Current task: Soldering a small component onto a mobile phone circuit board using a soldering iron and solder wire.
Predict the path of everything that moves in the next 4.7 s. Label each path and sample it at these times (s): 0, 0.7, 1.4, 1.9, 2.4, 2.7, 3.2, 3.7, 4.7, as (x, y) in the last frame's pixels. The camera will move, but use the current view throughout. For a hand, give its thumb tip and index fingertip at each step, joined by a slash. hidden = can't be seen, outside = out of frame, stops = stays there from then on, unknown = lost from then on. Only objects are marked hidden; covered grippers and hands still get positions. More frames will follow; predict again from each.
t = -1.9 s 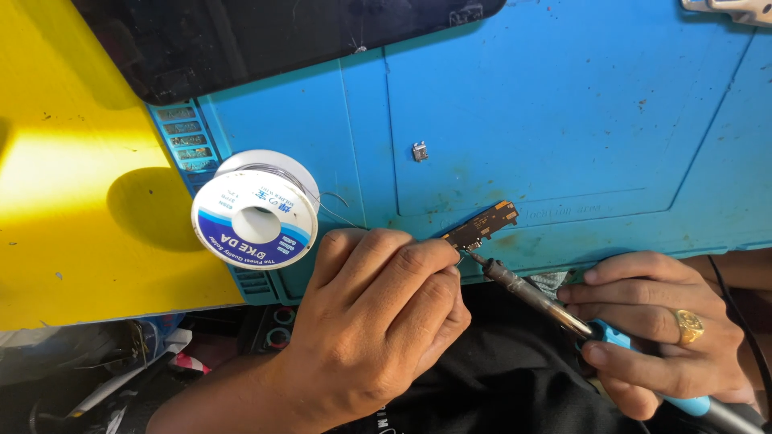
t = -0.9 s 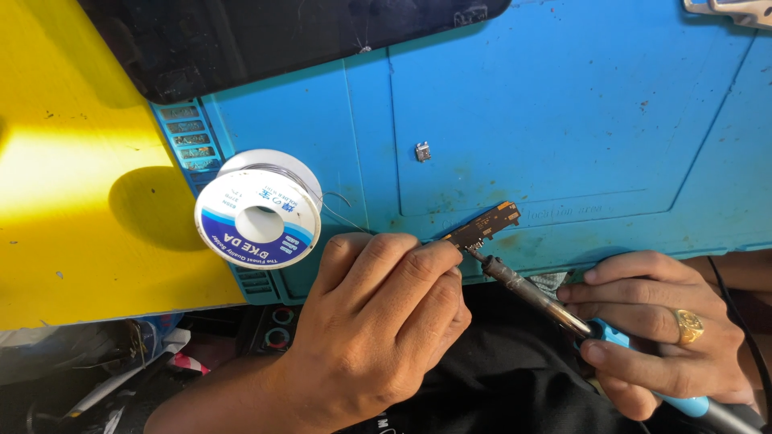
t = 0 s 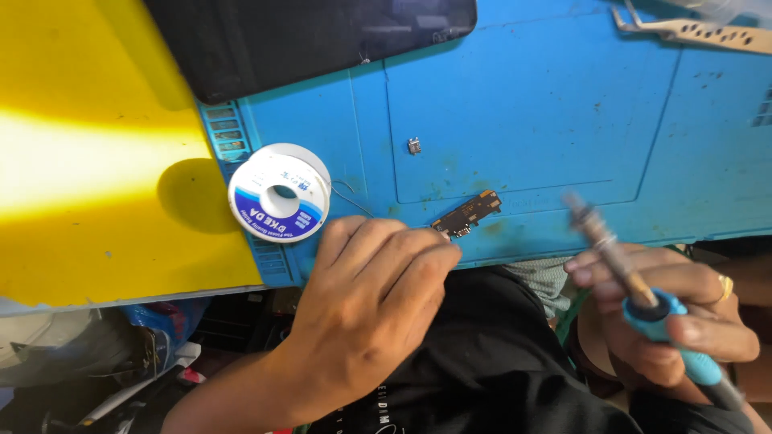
soldering iron with blue handle: (651, 311) (715, 265) (746, 233) (749, 233) (752, 235) (740, 235) (746, 247) (732, 256) (551, 233)
small phone circuit board: (461, 218) (513, 325) (521, 315) (527, 318) (527, 318) (526, 312) (530, 313) (509, 268) (479, 202)
left hand: (436, 248)/(450, 261) (462, 320)/(455, 294) (450, 296)/(443, 272) (458, 298)/(448, 276) (465, 305)/(450, 279) (472, 314)/(455, 289) (474, 320)/(456, 293) (477, 201)/(498, 231) (446, 279)/(438, 274)
right hand: (661, 343)/(677, 327) (531, 313)/(612, 338) (541, 321)/(634, 330) (559, 315)/(650, 327) (551, 318)/(649, 319) (543, 313)/(638, 324) (545, 329)/(636, 332) (594, 305)/(634, 309) (486, 264)/(492, 243)

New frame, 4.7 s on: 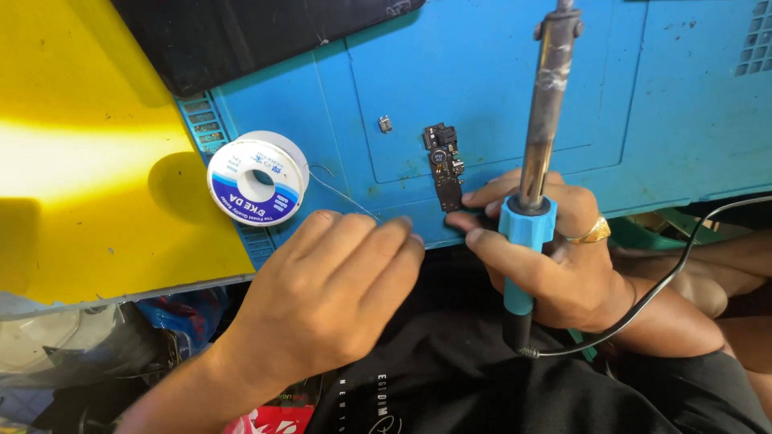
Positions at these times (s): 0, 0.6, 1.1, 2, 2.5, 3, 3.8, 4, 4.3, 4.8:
soldering iron with blue handle: (532, 199) (551, 247) (583, 275) (547, 285) (598, 279) (583, 277) stops
small phone circuit board: (444, 166) (437, 222) (435, 204) (431, 204) (427, 201) (419, 193) stops
left hand: (416, 244)/(410, 242) (425, 259)/(425, 256) (436, 235)/(419, 249) (431, 237)/(422, 245) (429, 229)/(416, 242) (428, 224)/(413, 237) (432, 221)/(415, 232) (430, 221)/(412, 235) stops
right hand: (470, 235)/(474, 214) (496, 297)/(512, 276) (601, 374)/(566, 329) (555, 299)/(501, 289) (634, 303)/(601, 303) (613, 298)/(579, 299) stops

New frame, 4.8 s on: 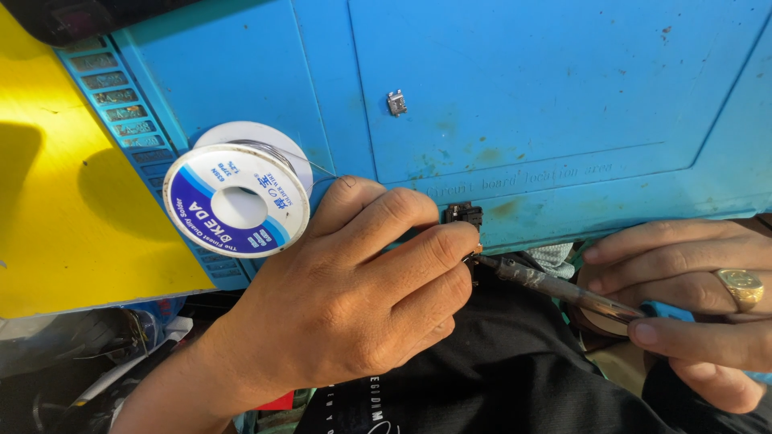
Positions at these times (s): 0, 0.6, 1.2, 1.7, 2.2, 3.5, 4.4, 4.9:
soldering iron with blue handle: (638, 316) (639, 315) (638, 317) (640, 316) (660, 284) (641, 261) stops
small phone circuit board: (467, 230) (468, 230) (467, 230) (467, 229) (471, 219) (465, 206) (468, 210) (469, 214)
left hand: (468, 252)/(439, 273) (467, 248)/(439, 279) (468, 249)/(443, 270) (457, 249)/(434, 277) (464, 235)/(436, 274) (453, 216)/(425, 271) (468, 235)/(438, 264) (465, 237)/(438, 267)
right hand: (691, 349)/(636, 338) (690, 350)/(635, 337) (688, 353)/(633, 339) (692, 353)/(632, 339) outside/(695, 298) (754, 285)/(662, 270) (758, 280)/(666, 265) (758, 277)/(667, 266)

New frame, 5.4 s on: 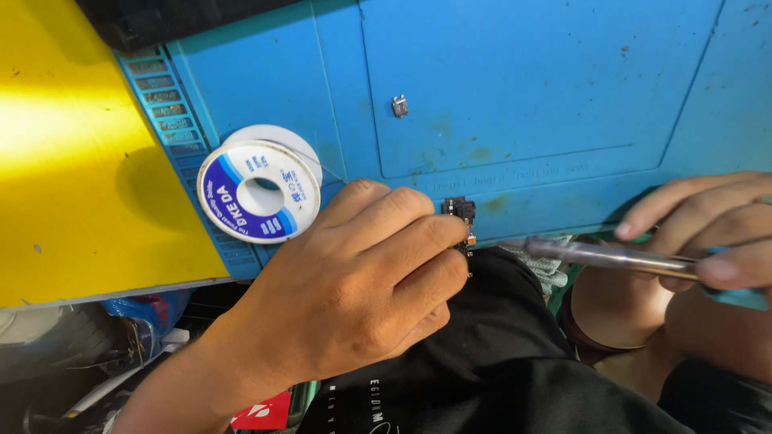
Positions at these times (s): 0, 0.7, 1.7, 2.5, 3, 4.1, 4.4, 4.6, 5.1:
soldering iron with blue handle: (657, 264) (701, 273) (672, 312) (651, 320) (655, 319) (655, 315) stops
left hand: (453, 259)/(439, 269) (488, 253)/(498, 253) (468, 221)/(452, 261) (455, 255)/(466, 320) (474, 276)/(477, 331) (493, 262)/(483, 323) (486, 259)/(480, 326) (489, 262)/(482, 318) (472, 260)/(483, 310)
right hand: (710, 295)/(689, 286) (770, 313)/(722, 271) (726, 350)/(668, 321) (673, 347)/(620, 329) (671, 347)/(620, 333) (662, 348)/(609, 328) (661, 347)/(609, 328) (664, 347)/(609, 334) (660, 340)/(614, 328)

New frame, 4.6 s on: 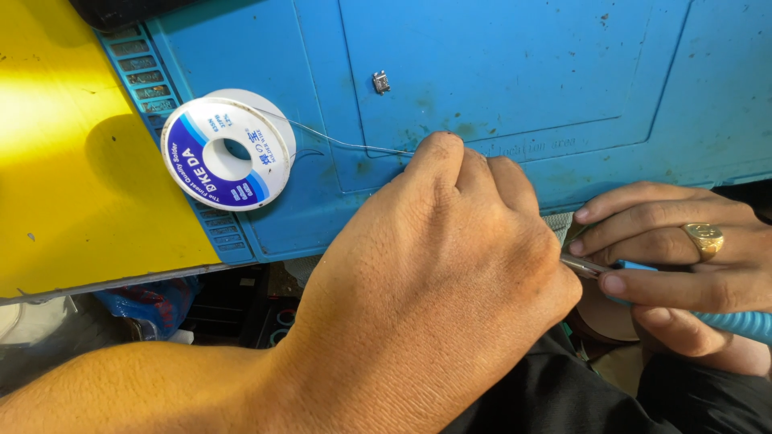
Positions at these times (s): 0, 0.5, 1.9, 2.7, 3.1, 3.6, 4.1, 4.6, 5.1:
soldering iron with blue handle: (642, 275) (640, 275) (634, 277) (546, 263) (549, 260) (655, 221) (700, 171) (760, 159) (735, 151)
small phone circuit board: hidden hidden hidden (449, 225) (451, 166) stops
left hand: (469, 227)/(465, 285) (454, 228)/(465, 276) (456, 215)/(464, 269) (442, 264)/(454, 247) outside/(422, 414) (254, 216)/(252, 212) (233, 169)/(223, 164) (192, 211)/(184, 205) (164, 305)/(166, 291)
right hand: (648, 307)/(596, 301) (645, 302)/(601, 294) (645, 303)/(599, 293) (447, 293)/(487, 298) (458, 267)/(479, 287) (524, 237)/(552, 261) (524, 216)/(584, 216) (556, 210)/(647, 199) (555, 209)/(623, 197)

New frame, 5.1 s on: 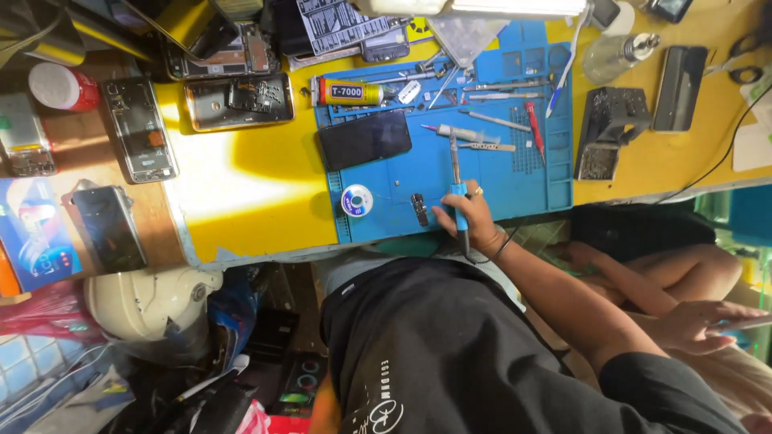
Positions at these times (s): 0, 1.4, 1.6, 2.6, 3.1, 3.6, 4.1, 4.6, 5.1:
soldering iron with blue handle: (460, 197) (454, 204) (452, 206) (475, 234) (469, 234) (477, 231) (517, 220) (535, 228) (618, 244)
spool of solder wire: (356, 200) (356, 200) (356, 200) (356, 200) (354, 189) (358, 187) (370, 189) (385, 189) hidden
left hand: (304, 270)/(293, 274) (347, 250)/(343, 250) (401, 259)/(399, 258) (415, 214)/(416, 200) (408, 191)/(407, 200) (411, 198)/(414, 199) (388, 199)/(389, 187) (452, 159)/(458, 160) (542, 108)/(539, 114)
right hand: (434, 209)/(444, 205) (425, 224)/(438, 217) (427, 223)/(438, 221) (480, 241)/(476, 231) (471, 242)/(466, 235) (481, 237)/(475, 230) (521, 226)/(520, 213) (536, 228)/(530, 219) (616, 227)/(616, 219)

